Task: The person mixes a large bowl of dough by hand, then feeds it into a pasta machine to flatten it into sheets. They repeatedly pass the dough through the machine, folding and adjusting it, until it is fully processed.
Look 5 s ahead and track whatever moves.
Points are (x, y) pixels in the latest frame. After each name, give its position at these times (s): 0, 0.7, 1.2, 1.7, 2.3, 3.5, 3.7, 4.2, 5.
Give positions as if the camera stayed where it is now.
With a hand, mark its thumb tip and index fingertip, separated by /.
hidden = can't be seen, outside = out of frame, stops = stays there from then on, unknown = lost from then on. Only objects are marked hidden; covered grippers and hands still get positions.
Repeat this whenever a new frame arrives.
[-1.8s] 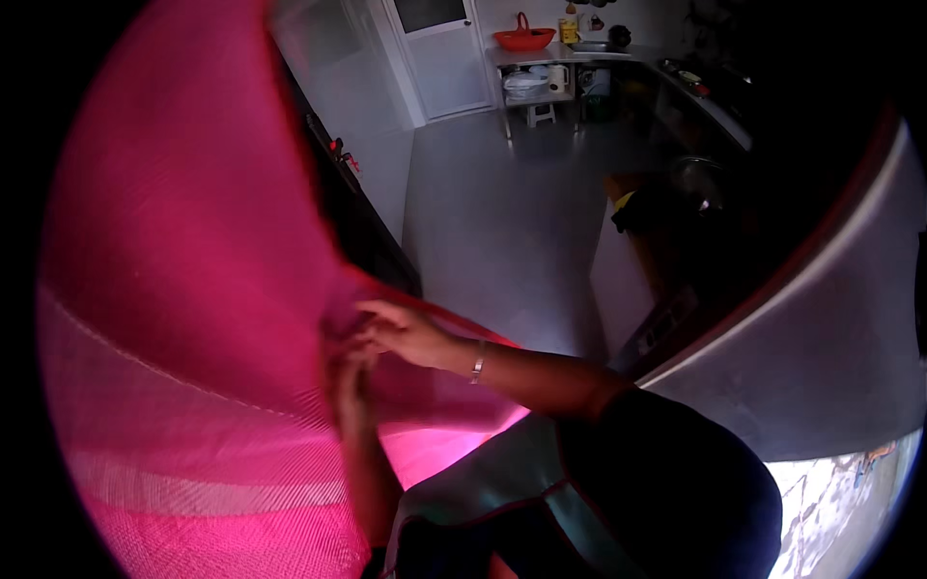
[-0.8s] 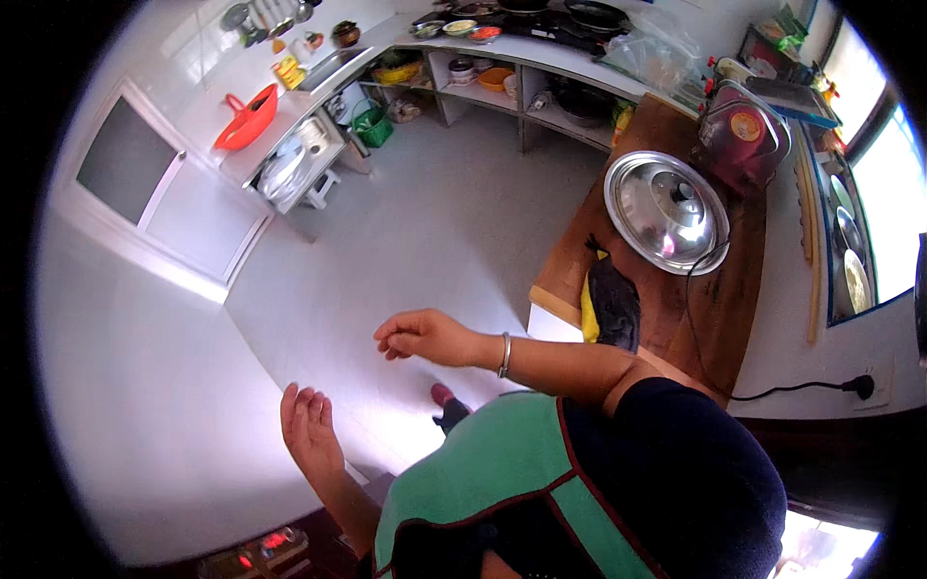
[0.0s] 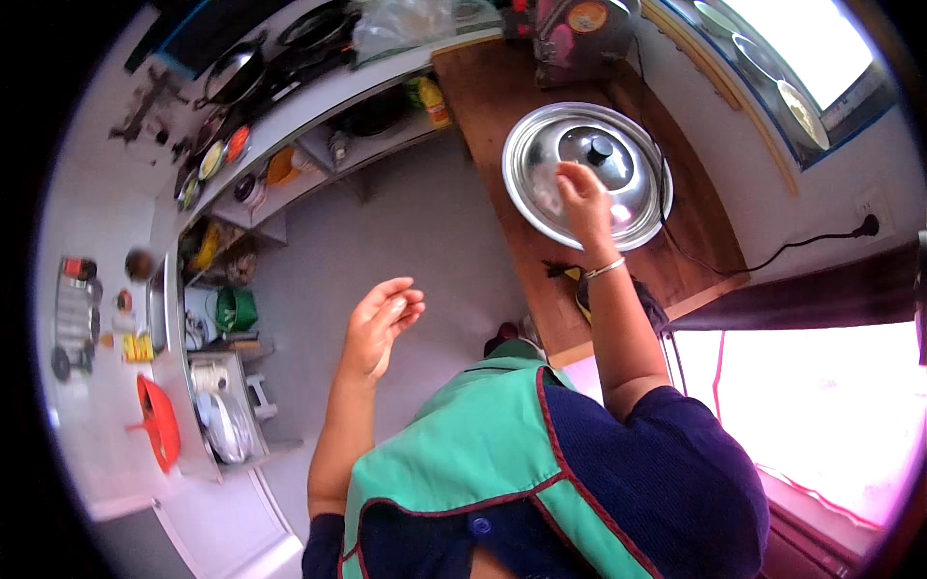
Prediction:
steel lid with black knob: (588, 174) (541, 140) (329, 40) (308, 23) (309, 26) (321, 21) stops
large steel mixing bowl: hidden hidden (579, 138) (579, 138) (579, 138) (579, 138) (579, 138) (593, 158) (586, 158)
crumbly dough: hidden hidden hidden hidden hidden (585, 171) (585, 171) (588, 175) (578, 197)
left hand: (399, 296)/(408, 281) (418, 112)/(432, 110) (280, 80)/(288, 76) (273, 50)/(278, 50) (281, 50)/(286, 50) (397, 77)/(410, 78) (493, 114)/(507, 113) (545, 122)/(559, 108) (580, 125)/(596, 115)
right hand: (560, 178)/(560, 167) (557, 109)/(562, 89) (330, 14)/(328, 5) (300, 9)/(297, 5) (300, 14)/(297, 10) (424, 74)/(429, 76) (539, 164)/(546, 166) (676, 206)/(685, 210) (636, 172)/(639, 188)

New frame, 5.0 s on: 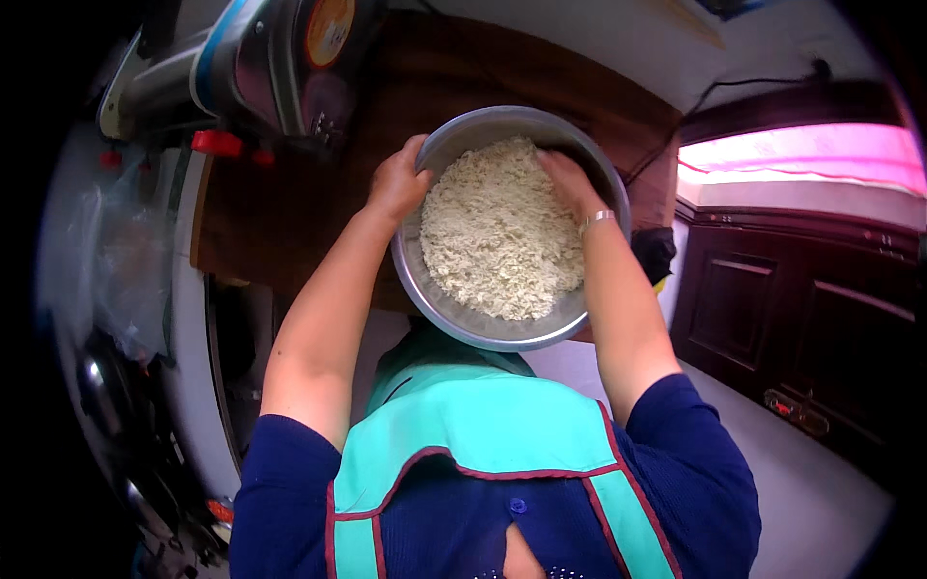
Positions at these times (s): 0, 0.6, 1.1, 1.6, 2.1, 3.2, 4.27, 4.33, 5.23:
crumbly dough: (500, 232) (499, 244) (502, 236) (506, 235) (515, 215) (506, 251) (499, 250) (499, 249) (508, 246)
left hand: (430, 172)/(428, 138) (431, 168)/(429, 137) (427, 174)/(424, 142) (428, 170)/(426, 139) (419, 238)/(397, 206) (437, 160)/(429, 141) (432, 161)/(423, 141) (432, 162)/(423, 142) (442, 166)/(435, 142)
right hand: (534, 156)/(535, 156) (504, 189)/(523, 163) (493, 184)/(506, 164) (474, 191)/(482, 160) (449, 212)/(450, 181) (467, 218)/(475, 188) (483, 282)/(476, 244) (510, 274)/(506, 236) (486, 204)/(502, 176)

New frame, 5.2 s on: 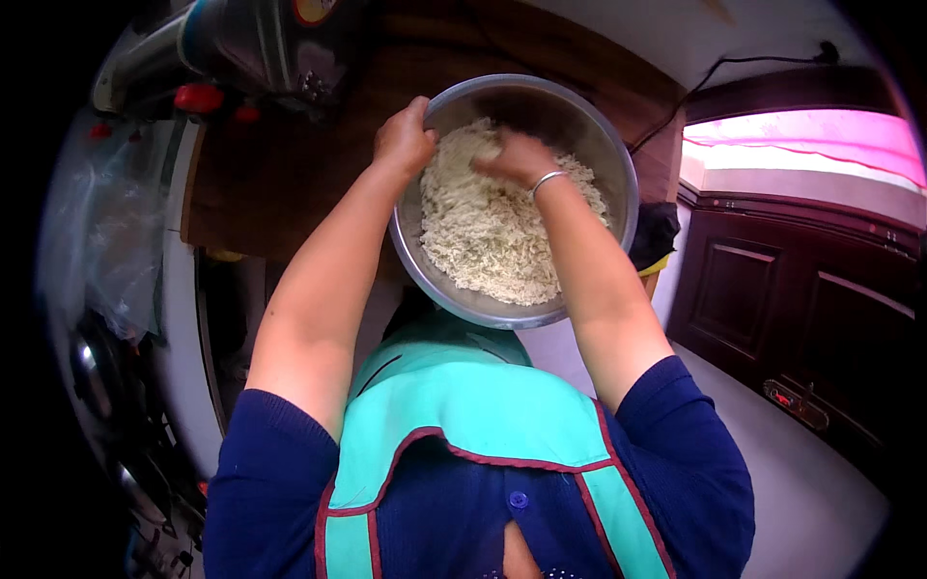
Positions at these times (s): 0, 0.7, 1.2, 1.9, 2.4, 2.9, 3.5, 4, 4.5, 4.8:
large steel mixing bowl: (514, 201) (508, 195) (510, 198) (511, 184) (511, 180) (513, 180) (507, 186) (511, 184) (514, 181) (506, 179)
crumbly dough: (504, 217) (498, 212) (499, 210) (488, 197) (498, 198) (498, 196) (487, 195) (500, 201) (504, 196) (503, 190)
left hand: (434, 133)/(427, 109) (426, 129)/(419, 108) (423, 132)/(417, 115) (419, 126)/(412, 100) (413, 133)/(404, 111) (412, 141)/(400, 120) (424, 118)/(422, 92) (417, 134)/(409, 107) (410, 150)/(401, 125) (407, 160)/(389, 129)
right hand: (480, 173)/(497, 144) (482, 240)/(491, 207) (502, 235)/(505, 197) (510, 147)/(531, 129) (513, 171)/(528, 142) (513, 161)/(524, 127) (507, 142)/(526, 119) (507, 149)/(519, 116) (483, 168)/(486, 149) (541, 203)/(539, 171)

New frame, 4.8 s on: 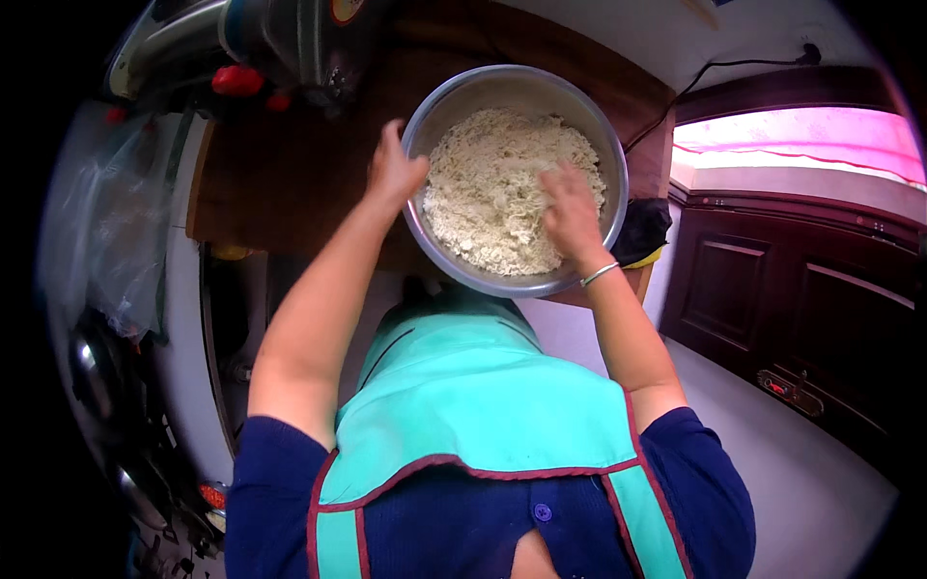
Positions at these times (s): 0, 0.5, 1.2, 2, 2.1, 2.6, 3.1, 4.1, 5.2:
left hand: (422, 159)/(405, 128) (421, 130)/(417, 109) (417, 145)/(411, 121) (424, 133)/(416, 115) (424, 133)/(417, 116) (421, 134)/(415, 120) (429, 127)/(416, 106) (427, 133)/(417, 116) (500, 171)/(482, 166)
right hand: (545, 204)/(544, 175) (487, 221)/(494, 187) (509, 158)/(523, 129) (486, 205)/(497, 179) (520, 199)/(530, 169) (523, 196)/(527, 163) (551, 180)/(563, 154) (517, 218)/(518, 185) (526, 171)/(507, 170)

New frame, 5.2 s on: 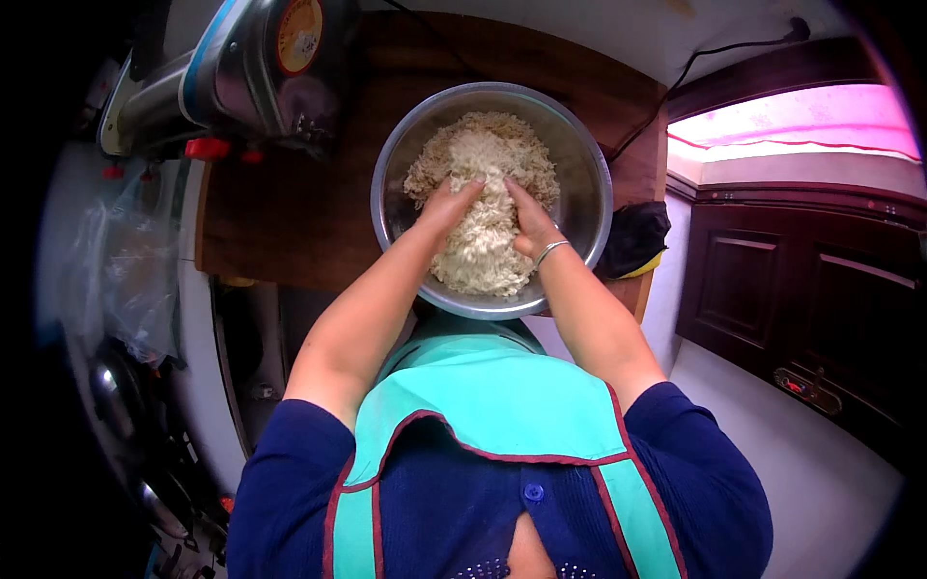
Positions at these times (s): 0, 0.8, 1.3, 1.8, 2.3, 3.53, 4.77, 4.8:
left hand: (482, 186)/(468, 182) (488, 172)/(469, 141) (475, 215)/(464, 209) (509, 166)/(509, 150) (466, 139)/(440, 135) (470, 204)/(444, 175) (449, 151)/(464, 158) (448, 151)/(466, 158)
right hand: (510, 183)/(494, 182) (541, 166)/(550, 154) (488, 214)/(468, 216) (535, 170)/(530, 153) (541, 154)/(551, 148) (520, 223)/(540, 215) (471, 164)/(486, 150) (466, 171)/(482, 154)

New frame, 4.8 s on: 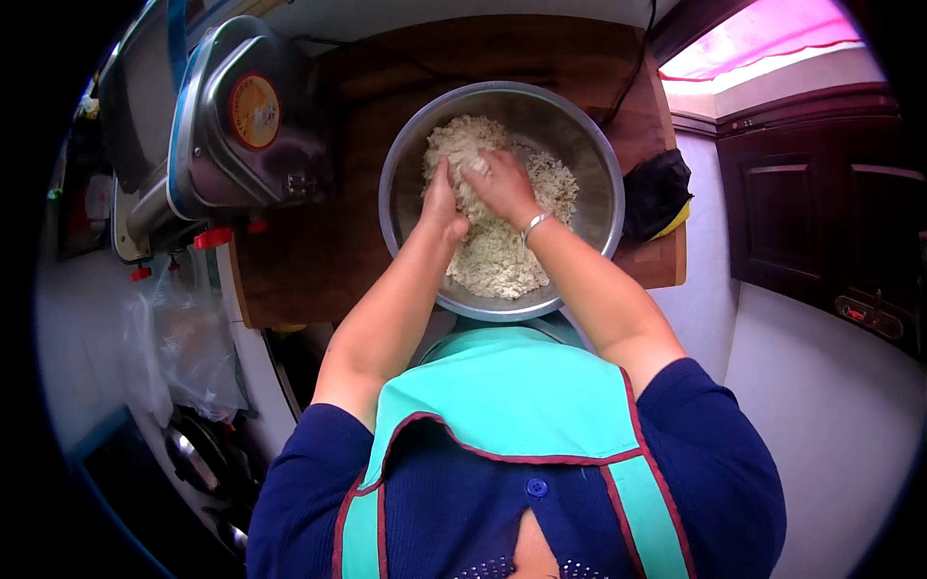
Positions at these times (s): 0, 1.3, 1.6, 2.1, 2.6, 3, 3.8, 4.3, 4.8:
crumbly dough: (495, 208) (494, 210) (503, 203) (500, 213) (500, 214) (503, 203) (498, 204) (495, 200) (499, 189)
left hand: (446, 159)/(467, 159) (420, 141)/(432, 153) (431, 140)/(454, 142) (466, 135)/(508, 139) (500, 175)/(501, 153) (466, 199)/(456, 193) (494, 166)/(492, 162) (474, 177)/(462, 169) (465, 215)/(457, 216)
right hand: (468, 173)/(480, 152) (452, 128)/(456, 131) (440, 167)/(445, 146) (491, 153)/(494, 129) (515, 169)/(509, 155) (545, 198)/(550, 198) (541, 153)/(536, 143) (520, 167)/(517, 170) (592, 186)/(589, 178)

